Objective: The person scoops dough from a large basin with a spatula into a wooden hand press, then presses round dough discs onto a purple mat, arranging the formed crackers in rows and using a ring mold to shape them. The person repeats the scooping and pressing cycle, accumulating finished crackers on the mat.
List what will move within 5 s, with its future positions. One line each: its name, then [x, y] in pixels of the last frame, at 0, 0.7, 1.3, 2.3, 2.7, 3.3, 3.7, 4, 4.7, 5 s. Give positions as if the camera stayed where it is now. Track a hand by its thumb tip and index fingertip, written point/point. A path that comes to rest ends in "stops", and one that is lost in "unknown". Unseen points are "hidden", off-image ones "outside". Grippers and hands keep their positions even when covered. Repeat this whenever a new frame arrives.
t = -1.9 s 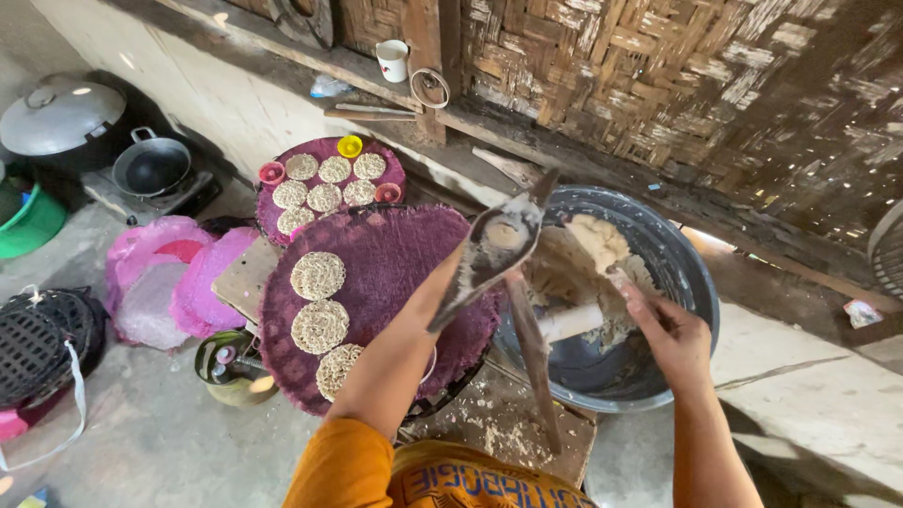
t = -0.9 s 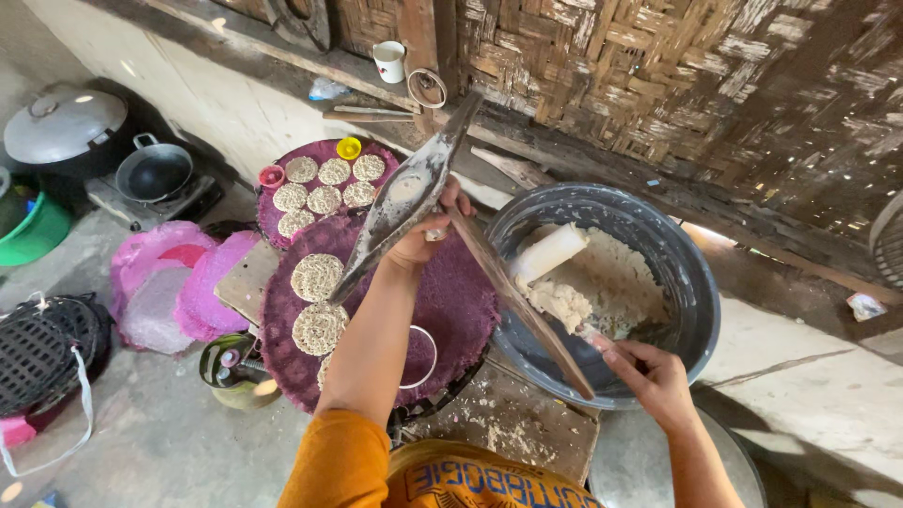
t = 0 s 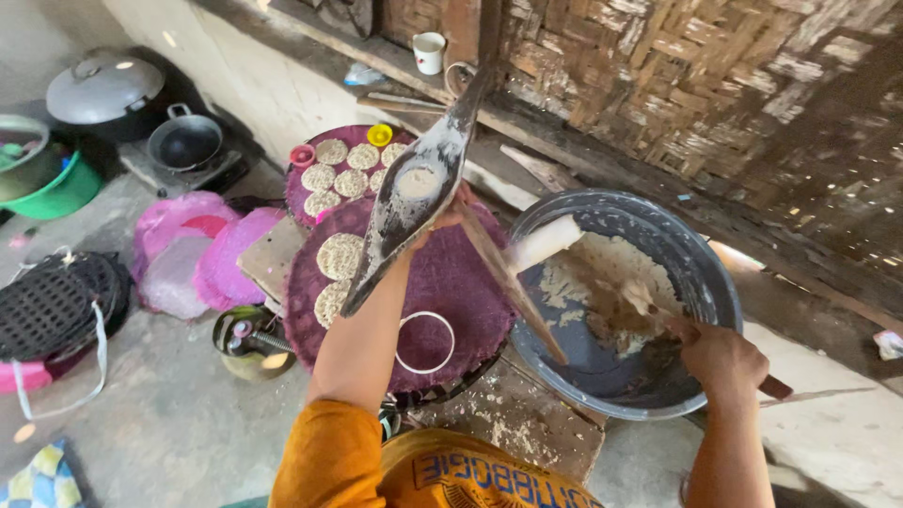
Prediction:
wooden press half with metal barrel: [418, 186] [358, 225] [418, 306] [476, 314] [476, 351] [487, 351] [477, 320] [503, 351] [484, 352] [512, 311]
wooden press half with white plunger: [502, 274] [484, 349] [482, 287] [540, 299] [541, 313] [534, 337] [518, 309] [543, 341] [527, 355] [551, 300]
wooden-handled spatula: [691, 336] [672, 374] stops
left hand: [446, 205]/[452, 178] [410, 272]/[436, 223] [417, 322]/[418, 289] [437, 357]/[467, 273] [402, 208]/[470, 162] [403, 223]/[433, 219] [403, 195]/[426, 195] [433, 220]/[456, 227] [419, 222]/[448, 232] [465, 311]/[494, 263]
right hand: [681, 334]/[694, 342] [562, 338]/[460, 339] [468, 362]/[492, 256] [557, 384]/[531, 355] [603, 382]/[528, 401] [579, 381]/[561, 398] [558, 354]/[548, 370] [577, 397]/[575, 403] [556, 416]/[558, 401] [551, 376]/[549, 350]

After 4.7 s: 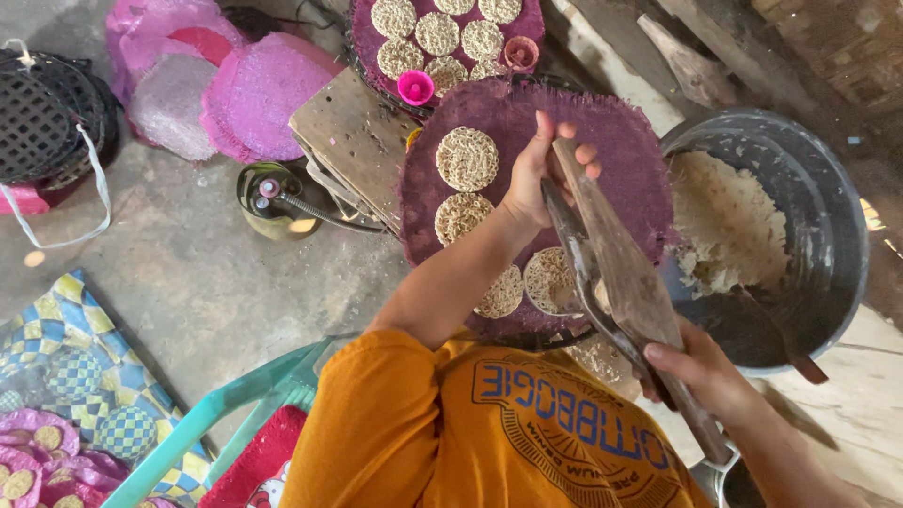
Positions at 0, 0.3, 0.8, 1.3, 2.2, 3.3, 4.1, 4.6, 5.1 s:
wooden press half with metal barrel: [584, 275] [633, 242] [559, 273] [473, 310] [450, 288] [573, 212] [544, 181] [542, 217] [581, 174]
wooden press half with white plunger: [635, 289] [687, 240] [421, 238] [408, 239] [388, 239] [614, 196] [571, 167] [567, 206] [617, 166]
white ring mold: [557, 281] [557, 281] [557, 281] [557, 281] [525, 225] [528, 217] stops
left hand: [537, 109]/[571, 130] [608, 245]/[637, 186] [465, 240]/[442, 171] [450, 229]/[430, 161] [424, 221]/[399, 157] [471, 30]/[537, 22] [431, 19]/[483, 16] [437, 60]/[483, 73] [537, 133]/[566, 103]
right hand: [651, 351]/[638, 329] [682, 326]/[656, 285] [582, 286]/[592, 287] [575, 281]/[584, 285] [554, 228]/[565, 231] [661, 229]/[628, 255] [615, 202]/[615, 244] [615, 240]/[610, 273] [627, 241]/[613, 260]

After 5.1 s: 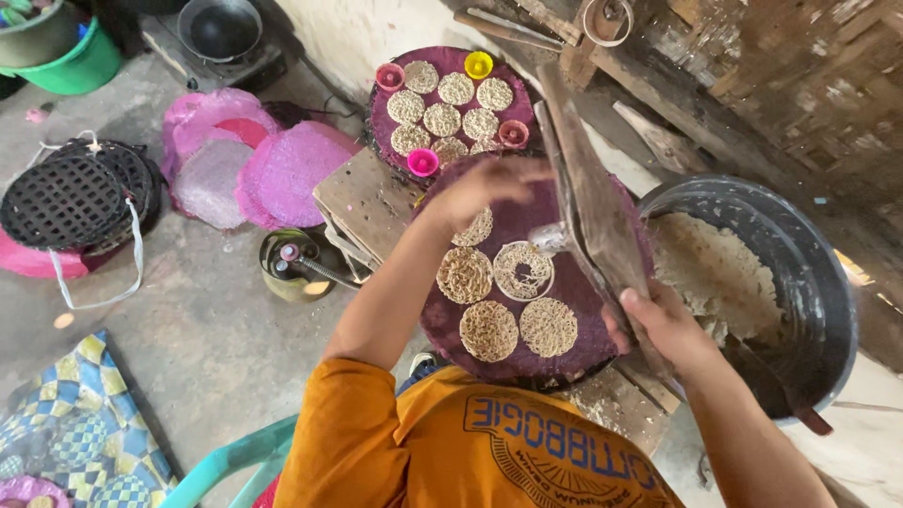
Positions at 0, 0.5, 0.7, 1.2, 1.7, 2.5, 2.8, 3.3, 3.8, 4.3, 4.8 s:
wooden press half with metal barrel: [573, 233] [763, 241] [775, 275] [699, 275] [658, 240] [638, 223] [715, 291] [644, 310] [615, 284] [529, 266] [483, 309]
wooden press half with white plunger: [604, 226] [802, 247] [797, 264] [730, 272] [675, 211] [657, 197] [770, 306] [813, 398] [791, 322] [653, 320] [598, 352]
wooden-handled spatula: [776, 384] [776, 384] [776, 384] [776, 384] [776, 384] [776, 384] hidden hidden hidden [721, 362] [708, 375]
left hand: [528, 197]/[553, 173] [620, 227]/[635, 182] [611, 224]/[624, 189] [680, 294]/[694, 248] [656, 247]/[671, 216] [664, 220]/[673, 214] [697, 312]/[691, 284] [621, 317]/[623, 293] [692, 335]/[724, 265] [587, 318]/[590, 264] [542, 347]/[533, 317]
right hand: [619, 293]/[609, 312] [809, 320]/[745, 315] [767, 316]/[748, 328] [786, 348]/[737, 362] [660, 291]/[699, 277] [782, 303]/[807, 284] [774, 266]/[833, 224] [839, 355]/[897, 323] [877, 389]/[896, 368] [723, 368]/[721, 374] [706, 380]/[705, 381]

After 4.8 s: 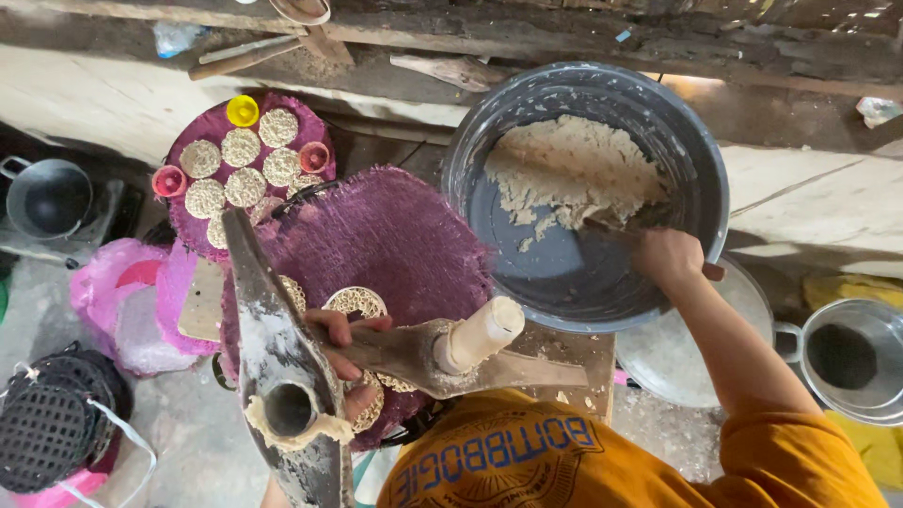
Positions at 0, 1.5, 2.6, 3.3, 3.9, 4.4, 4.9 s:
wooden press half with metal barrel: [289, 406] [307, 388] [534, 204] [516, 191] [515, 186] [520, 193] [499, 188]
wooden press half with white plunger: [444, 356] [434, 358] [552, 280] [534, 260] [537, 265] stops
wooden-handled spatula: [642, 243] [573, 207] [710, 115] [679, 123] [673, 123] [696, 115] [674, 148]
left hand: [385, 389]/[353, 373] [369, 375]/[344, 327] [533, 208]/[520, 182] [515, 195]/[504, 176] [512, 191]/[506, 175] [525, 199]/[521, 170] [500, 178]/[497, 161]
right hand: [644, 247]/[646, 246] [551, 206]/[559, 198] [606, 187]/[596, 167] [685, 129]/[696, 105] [651, 153]/[618, 139] [620, 157]/[619, 150] [685, 160]/[709, 117]

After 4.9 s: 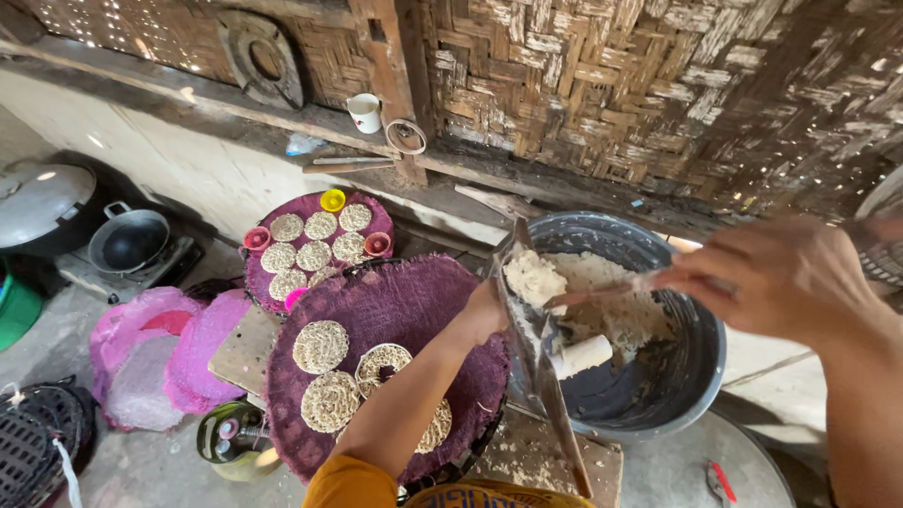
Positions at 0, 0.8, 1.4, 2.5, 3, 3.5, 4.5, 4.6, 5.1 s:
wooden press half with metal barrel: [525, 303] [515, 302] [529, 306] [529, 309] [543, 278] [548, 283] [579, 277] [578, 275] [497, 244]
wooden press half with white plunger: [549, 381] [538, 377] [545, 383] [545, 388] [568, 353] [573, 350] [588, 349] [579, 347] [533, 336]
wooden-handled spatula: [663, 279] [666, 254] [683, 244] [646, 258] [668, 271] [640, 313] [654, 289] [653, 294] [679, 337]
left hand: [527, 295]/[526, 282] [530, 286]/[538, 261] [541, 303]/[544, 278] [539, 306]/[538, 286] [550, 273]/[540, 237] [555, 275]/[550, 250] [581, 266]/[569, 247] [572, 278]/[566, 264] [511, 260]/[525, 244]
right hand: [674, 293]/[691, 266] [672, 258]/[684, 245] [622, 266]/[633, 261] [591, 287]/[603, 281] [689, 281]/[699, 262] [644, 321]/[645, 312] [645, 287]/[664, 275] [639, 294]/[655, 280] [660, 321]/[665, 324]

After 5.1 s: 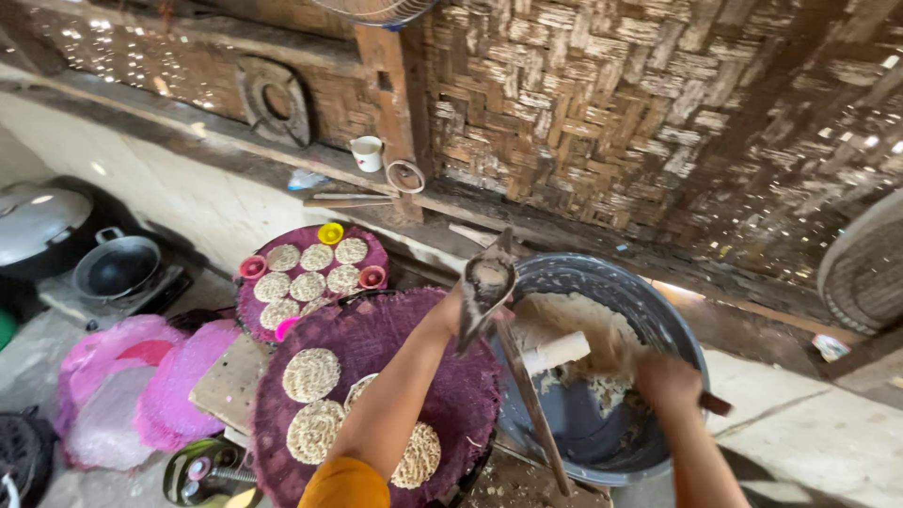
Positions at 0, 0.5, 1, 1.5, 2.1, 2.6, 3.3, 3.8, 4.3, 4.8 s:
wooden press half with metal barrel: [488, 282] [411, 314] [414, 418] [405, 402] [416, 390] [372, 396] [448, 371] [424, 393] [408, 397] [316, 381]
wooden press half with white plunger: [521, 374] [502, 400] [503, 378] [491, 377] [432, 379] [424, 350] [478, 342] [449, 366] [436, 368] [349, 366]
wooden-handled spatula: [663, 381] [640, 417] stops
left hand: [501, 298]/[515, 284] [438, 361]/[451, 319] [426, 430]/[429, 385] [410, 412]/[406, 379] [421, 410]/[416, 381] [241, 295]/[307, 224] [340, 277]/[361, 272] [305, 295]/[326, 293] [288, 292]/[334, 274] [367, 384]/[357, 351]
right hand: [644, 365]/[650, 368] [543, 376]/[490, 383] [523, 375]/[482, 385] [478, 413]/[497, 315] [430, 436]/[432, 339] [498, 418]/[446, 394] [534, 383]/[528, 383] [511, 410]/[518, 423] [491, 427]/[486, 435] [425, 388]/[422, 373]

